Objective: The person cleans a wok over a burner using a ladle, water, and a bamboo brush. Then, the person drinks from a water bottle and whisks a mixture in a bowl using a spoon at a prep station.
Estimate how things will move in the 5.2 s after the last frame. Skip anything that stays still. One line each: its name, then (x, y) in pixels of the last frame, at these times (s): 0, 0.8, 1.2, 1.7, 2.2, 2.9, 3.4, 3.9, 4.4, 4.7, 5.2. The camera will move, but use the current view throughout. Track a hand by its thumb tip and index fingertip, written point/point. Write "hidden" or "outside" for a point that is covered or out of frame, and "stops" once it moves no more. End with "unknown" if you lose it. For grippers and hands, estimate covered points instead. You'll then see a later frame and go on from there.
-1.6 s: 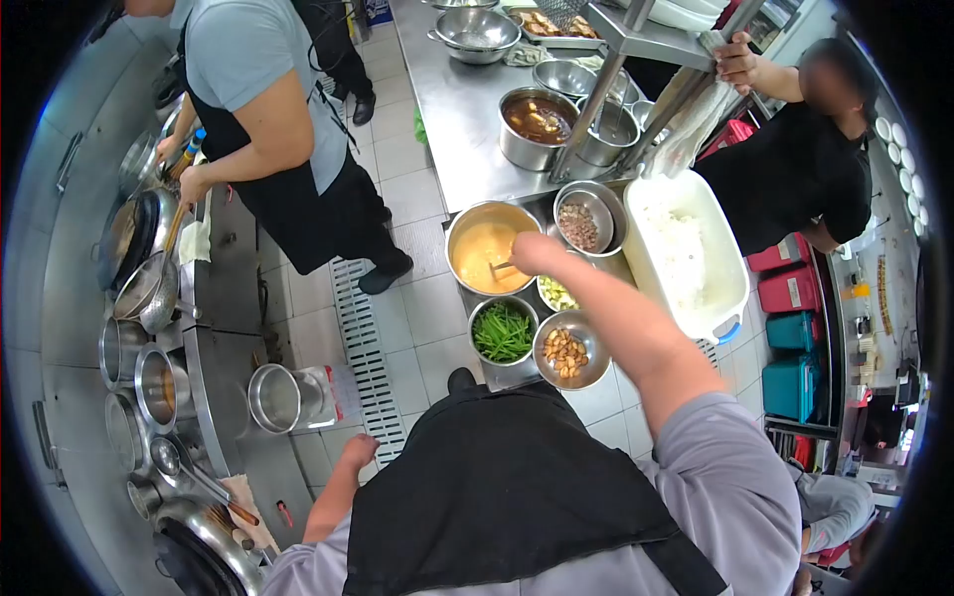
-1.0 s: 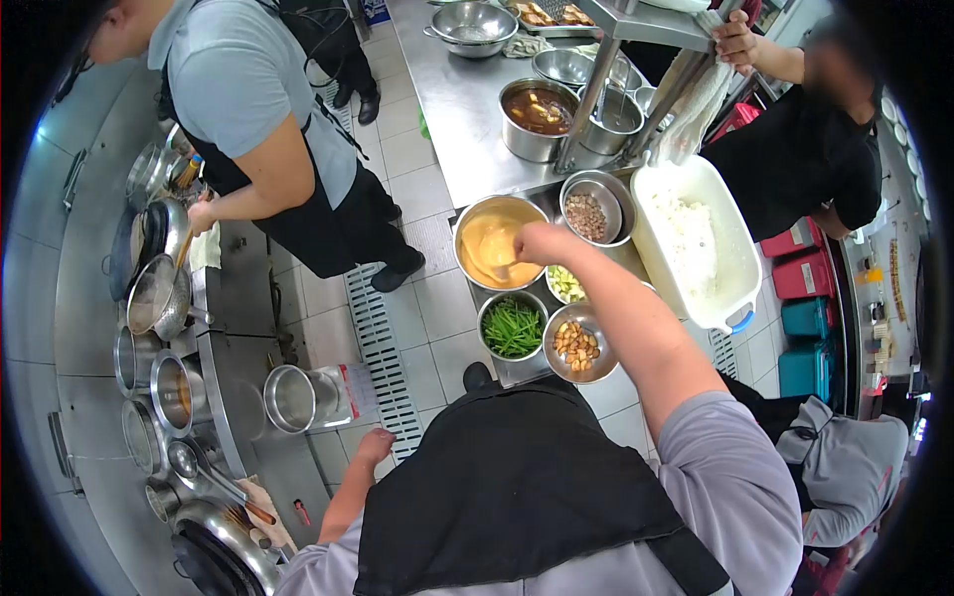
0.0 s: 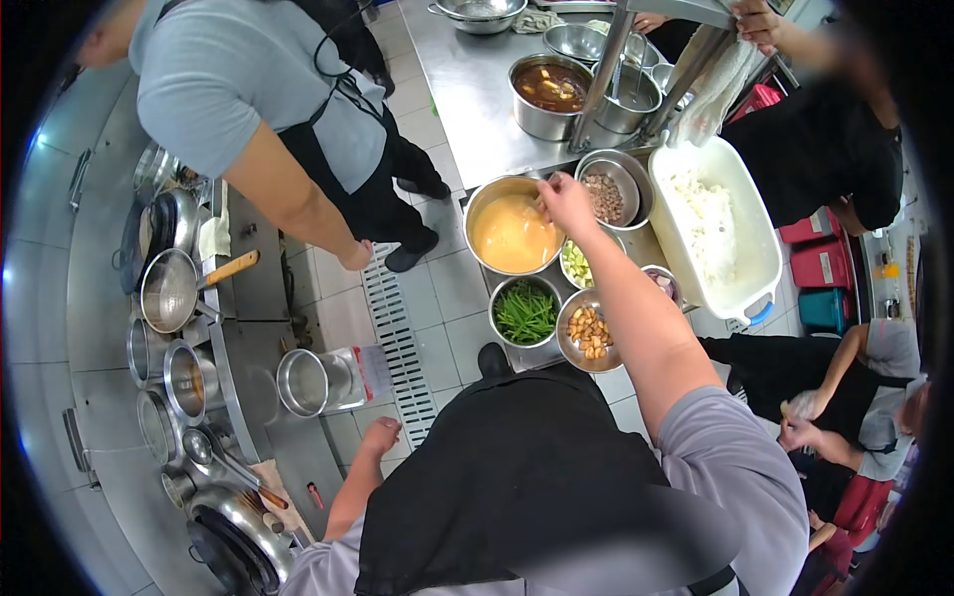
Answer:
metal fork: (543, 200) (531, 207) (541, 206) (536, 203) (533, 202) (534, 224) (514, 228) (547, 217) (539, 219) (522, 223) (516, 234)
right hand: (536, 189)/(541, 195) (533, 194)/(532, 209) (538, 185)/(539, 200) (526, 191)/(530, 206) (535, 186)/(537, 201) (528, 200)/(531, 212) (526, 205)/(525, 214) (558, 214)/(554, 217) (547, 209)/(544, 212) (535, 208)/(532, 211) (529, 211)/(526, 216)

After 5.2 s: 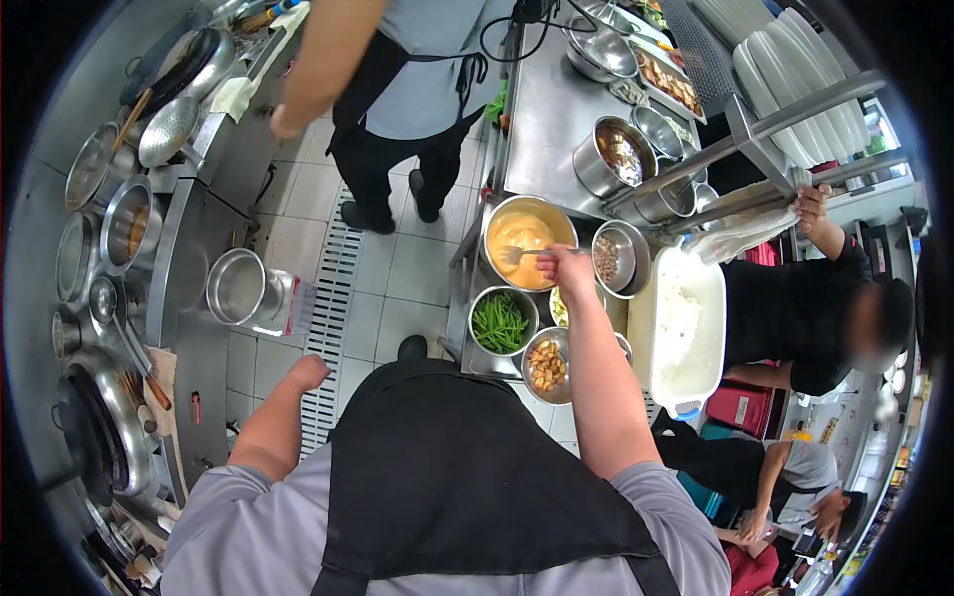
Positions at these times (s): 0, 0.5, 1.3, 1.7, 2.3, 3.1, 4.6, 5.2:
metal fork: (531, 252) (518, 253) (521, 240) (522, 253) (530, 253) (561, 248) (561, 234) (542, 244)
right hand: (554, 239)/(546, 241) (534, 261)/(529, 262) (531, 254)/(528, 251) (539, 259)/(533, 251) (550, 253)/(545, 252) (570, 250)/(563, 258) (569, 225)/(562, 230) (564, 236)/(553, 244)

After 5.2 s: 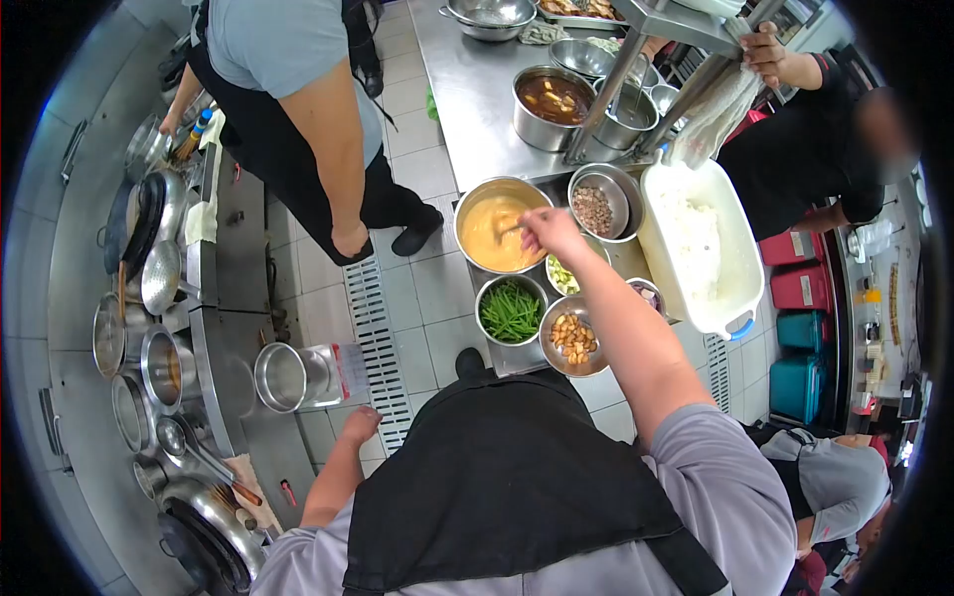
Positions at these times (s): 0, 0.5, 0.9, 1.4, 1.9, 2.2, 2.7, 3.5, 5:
metal fork: (514, 226) (515, 219) (493, 239) (515, 240) (531, 228) (530, 236) (522, 237) (519, 235) (523, 217)
left hand: (380, 417)/(375, 418) (377, 417)/(376, 416) (378, 428)/(377, 429) (382, 421)/(380, 422) (405, 392)/(401, 393) (401, 386)/(397, 386) (375, 414)/(370, 411) (379, 415)/(374, 415) (380, 407)/(378, 409)
right hand: (531, 210)/(526, 221) (520, 247)/(517, 246) (505, 248)/(508, 248) (519, 249)/(520, 247) (530, 220)/(526, 230) (537, 220)/(531, 232) (544, 220)/(538, 226) (530, 211)/(526, 220) (534, 232)/(532, 227)

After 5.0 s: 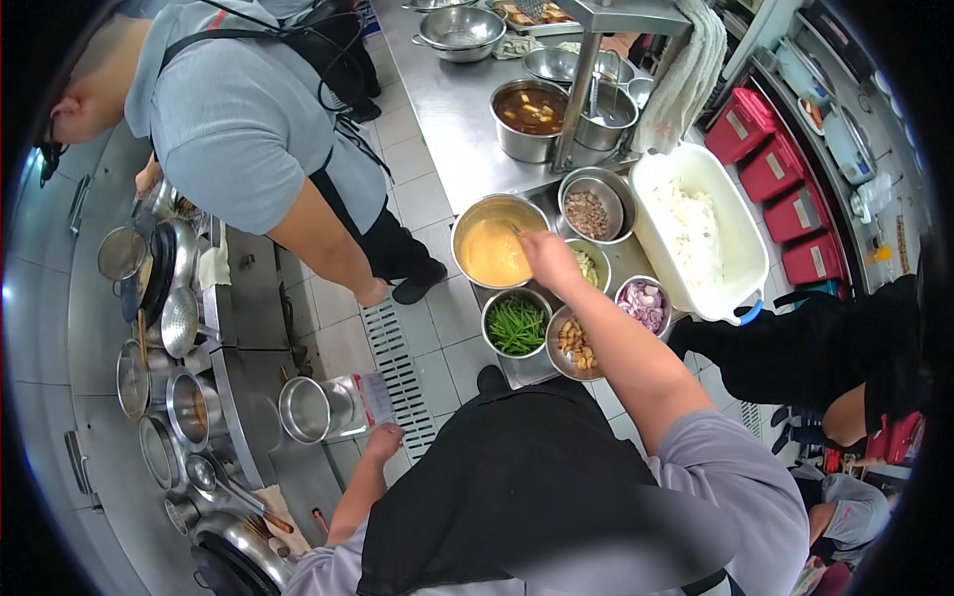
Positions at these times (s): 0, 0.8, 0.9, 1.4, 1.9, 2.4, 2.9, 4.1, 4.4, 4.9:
metal fork: (516, 231) (539, 235) (539, 226) (498, 250) (518, 246) (498, 273) (507, 252) (505, 245) (513, 239) (495, 262)
left hand: (402, 430)/(401, 432) (404, 431)/(403, 434) (403, 434)/(401, 438) (402, 442)/(398, 439) (399, 450)/(399, 443) (401, 430)/(400, 434) (400, 457)/(401, 449) (401, 442)/(399, 437) (399, 436)/(398, 437) (399, 448)/(400, 441)
right hand: (528, 244)/(526, 240) (575, 218)/(561, 228) (573, 216)/(561, 225) (521, 273)/(512, 264) (523, 277)/(523, 277) (513, 289)/(510, 287) (512, 273)/(513, 271) (512, 275)/(510, 272) (512, 262)/(517, 262) (506, 278)/(508, 277)

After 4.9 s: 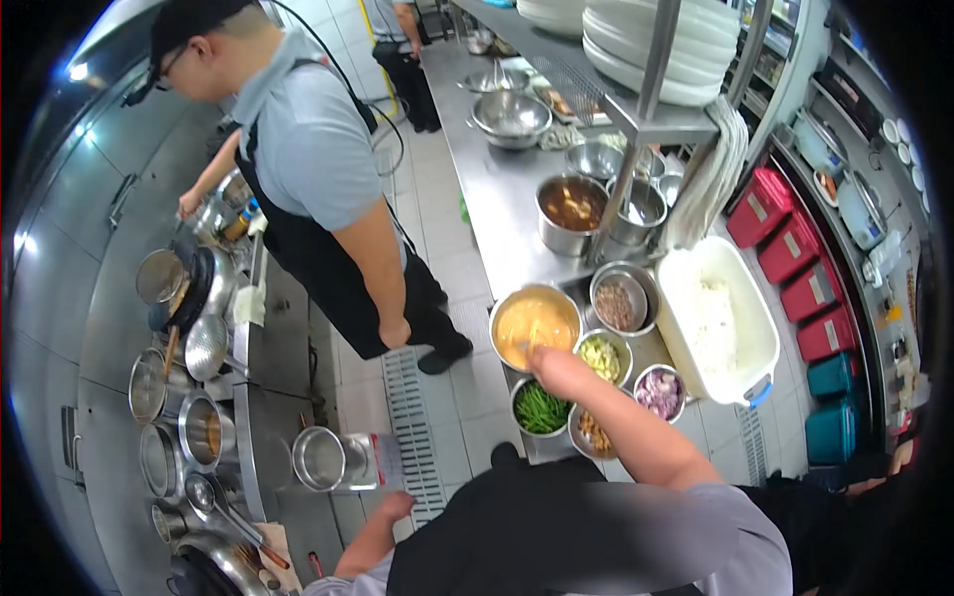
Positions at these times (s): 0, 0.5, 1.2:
metal fork: (529, 347) (562, 327) (554, 322)
right hand: (538, 362)/(540, 362) (561, 327)/(567, 334) (566, 316)/(561, 325)

